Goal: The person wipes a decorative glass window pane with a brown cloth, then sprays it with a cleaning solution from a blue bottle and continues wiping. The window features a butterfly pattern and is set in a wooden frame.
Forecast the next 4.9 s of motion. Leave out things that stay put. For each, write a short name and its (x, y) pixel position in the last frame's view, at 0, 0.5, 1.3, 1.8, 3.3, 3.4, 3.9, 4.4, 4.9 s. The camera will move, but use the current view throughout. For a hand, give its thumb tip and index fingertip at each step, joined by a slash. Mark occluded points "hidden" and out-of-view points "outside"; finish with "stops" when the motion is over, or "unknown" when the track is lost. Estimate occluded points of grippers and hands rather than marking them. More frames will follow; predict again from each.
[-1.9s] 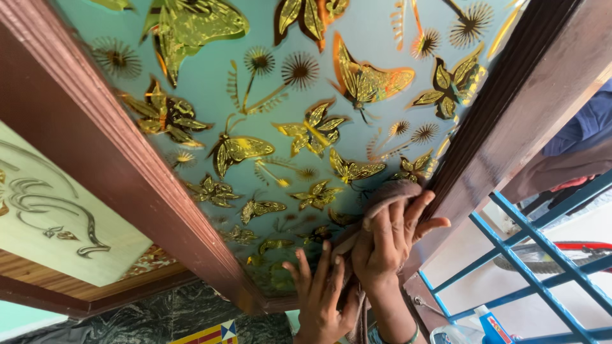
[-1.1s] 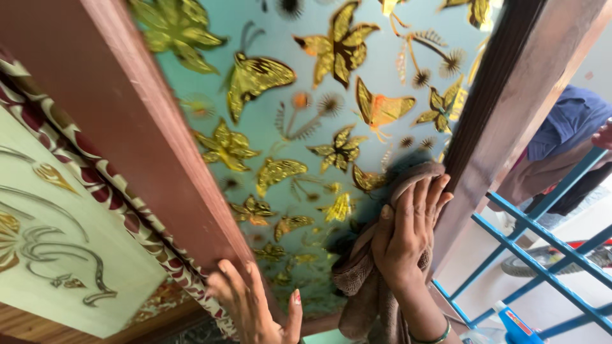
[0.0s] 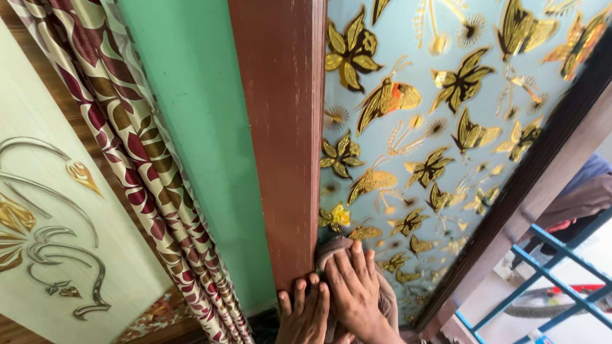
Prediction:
brown cloth: (359, 291) (353, 245) (440, 217) (457, 241) (423, 211) (417, 225) (420, 225) (400, 239) (426, 228)
left hand: (348, 326)/(318, 285) (352, 331)/(316, 286) (413, 298)/(390, 264) (416, 308)/(406, 278) (368, 286)/(338, 236) (370, 285)/(339, 232) (375, 287)/(348, 233) (387, 285)/(330, 232) (430, 294)/(372, 243)
right hand: (329, 281)/(331, 259) (335, 208)/(329, 178) (447, 178)/(459, 144) (460, 215)/(496, 178) (376, 166)/(416, 108) (375, 182)/(401, 126) (397, 175)/(431, 119) (358, 208)/(358, 160) (381, 191)/(382, 136)

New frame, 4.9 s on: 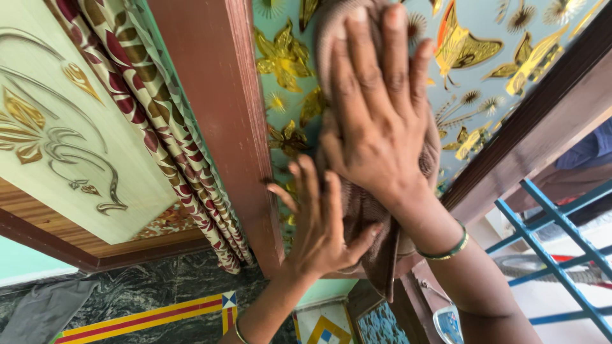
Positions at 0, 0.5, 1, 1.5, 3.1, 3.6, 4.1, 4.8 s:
brown cloth: (378, 158) (382, 137) (430, 134) (423, 167) (355, 146) (342, 187) (378, 154) (402, 137)
left hand: (379, 229)/(325, 169) (393, 227)/(326, 162) (412, 143)/(403, 90) (413, 150)/(413, 116) (365, 178)/(341, 128) (356, 187)/(334, 136) (380, 159)/(329, 107) (391, 124)/(307, 93)
right hand: (336, 110)/(342, 37) (329, 68)/outside (442, 56)/outside (429, 123)/(523, 60) (350, 77)/(395, 5) (346, 102)/(364, 81) unknown

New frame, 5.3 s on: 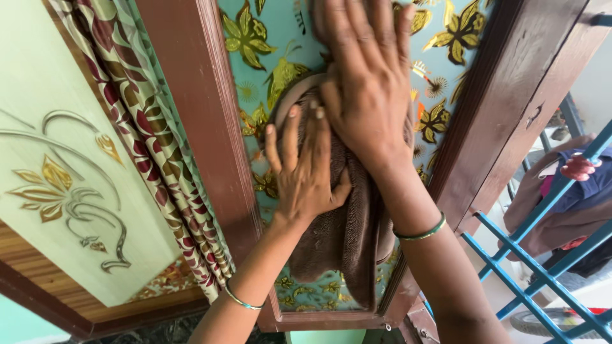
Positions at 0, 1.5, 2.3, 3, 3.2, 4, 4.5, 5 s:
brown cloth: (344, 167) (357, 100) (342, 114) (347, 213) (354, 217) (346, 124) (349, 97) (354, 109)
left hand: (344, 159)/(315, 114) (351, 51)/outside (324, 113)/(278, 71) (364, 232)/(307, 214) (365, 230)/(306, 207) (344, 131)/(285, 61) (360, 87)/outside (369, 81)/outside
right hand: (335, 71)/outside outside (261, 39)/outside (285, 212)/(254, 174) (291, 206)/(259, 175) (283, 32)/outside outside outside

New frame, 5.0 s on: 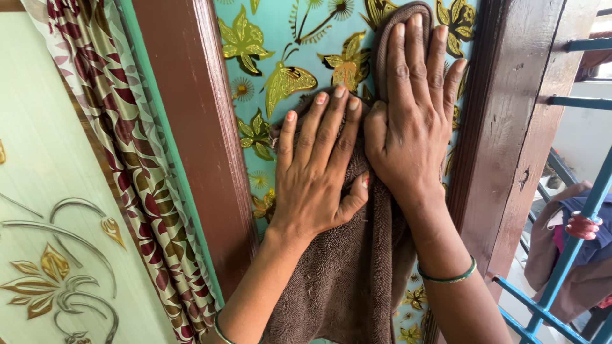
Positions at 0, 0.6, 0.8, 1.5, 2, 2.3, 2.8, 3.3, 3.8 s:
brown cloth: (359, 196) (386, 216) (395, 230) (402, 230) (393, 224) (393, 226) (384, 225) (375, 239) (382, 204)
left hand: (370, 172)/(351, 103) (393, 203)/(379, 141) (400, 222)/(383, 165) (386, 195)/(379, 118) (429, 339)/(429, 256) (403, 286)/(415, 251) (361, 207)/(394, 198) (373, 227)/(381, 181) (456, 277)/(420, 187)
right hand: (383, 106)/(403, 28) (402, 140)/(425, 77) (405, 164)/(425, 105) (374, 188)/(387, 120) (370, 181)/(368, 125) (377, 187)/(365, 134) (394, 196)/(393, 154) (367, 218)/(410, 163) (375, 168)/(390, 120)

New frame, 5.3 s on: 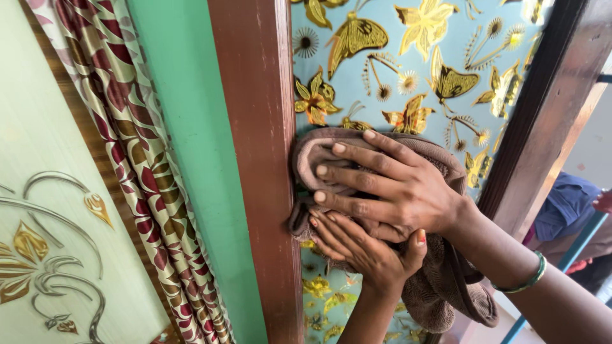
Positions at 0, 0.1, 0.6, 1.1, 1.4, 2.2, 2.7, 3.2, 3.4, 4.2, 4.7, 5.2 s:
brown cloth: (392, 215) (392, 222) (402, 225) (463, 192) (470, 195) (469, 214) (445, 240) (463, 193) (460, 194) (430, 253) (444, 174) (422, 129)
left hand: (424, 231)/(332, 214) (426, 238)/(338, 218) (434, 241)/(349, 224) (462, 215)/(410, 168) (460, 202)/(429, 161) (467, 201)/(457, 193) (447, 234)/(439, 228) (469, 153)/(460, 158) (467, 157)/(459, 159) (456, 231)/(436, 187) (466, 233)/(448, 163) (444, 222)/(447, 157)
right hand: (352, 218)/(319, 193) (357, 226)/(326, 199) (376, 223)/(345, 204) (454, 154)/(426, 132) (469, 174)/(459, 135) (480, 227)/(484, 191) (453, 243)/(462, 224) (478, 175)/(488, 151) (477, 181)/(487, 155) (443, 236)/(445, 211) (494, 117)/(486, 82) (441, 14)/(427, 0)

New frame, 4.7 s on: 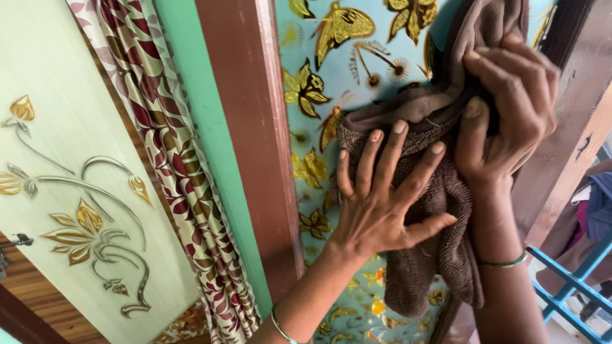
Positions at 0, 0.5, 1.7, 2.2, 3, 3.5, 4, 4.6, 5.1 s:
brown cloth: (430, 158) (412, 112) (392, 177) (371, 185) (332, 144) (342, 116) (414, 121) (500, 192) (476, 198)
left hand: (455, 218)/(438, 147) (443, 208)/(441, 141) (388, 185)/(337, 173) (340, 155)/(343, 130) (341, 201)/(309, 171) (317, 189)/(282, 132) (434, 192)/(411, 44) (500, 168)/(483, 69) (493, 112)/(482, 62)
right hand: (476, 98)/(473, 60) outside (305, 144)/(297, 105) (361, 230)/(362, 144) (308, 147)/(308, 81) (355, 87)/(310, 21) (419, 115)/(411, 56) (531, 139)/(599, 59) (496, 158)/(538, 119)

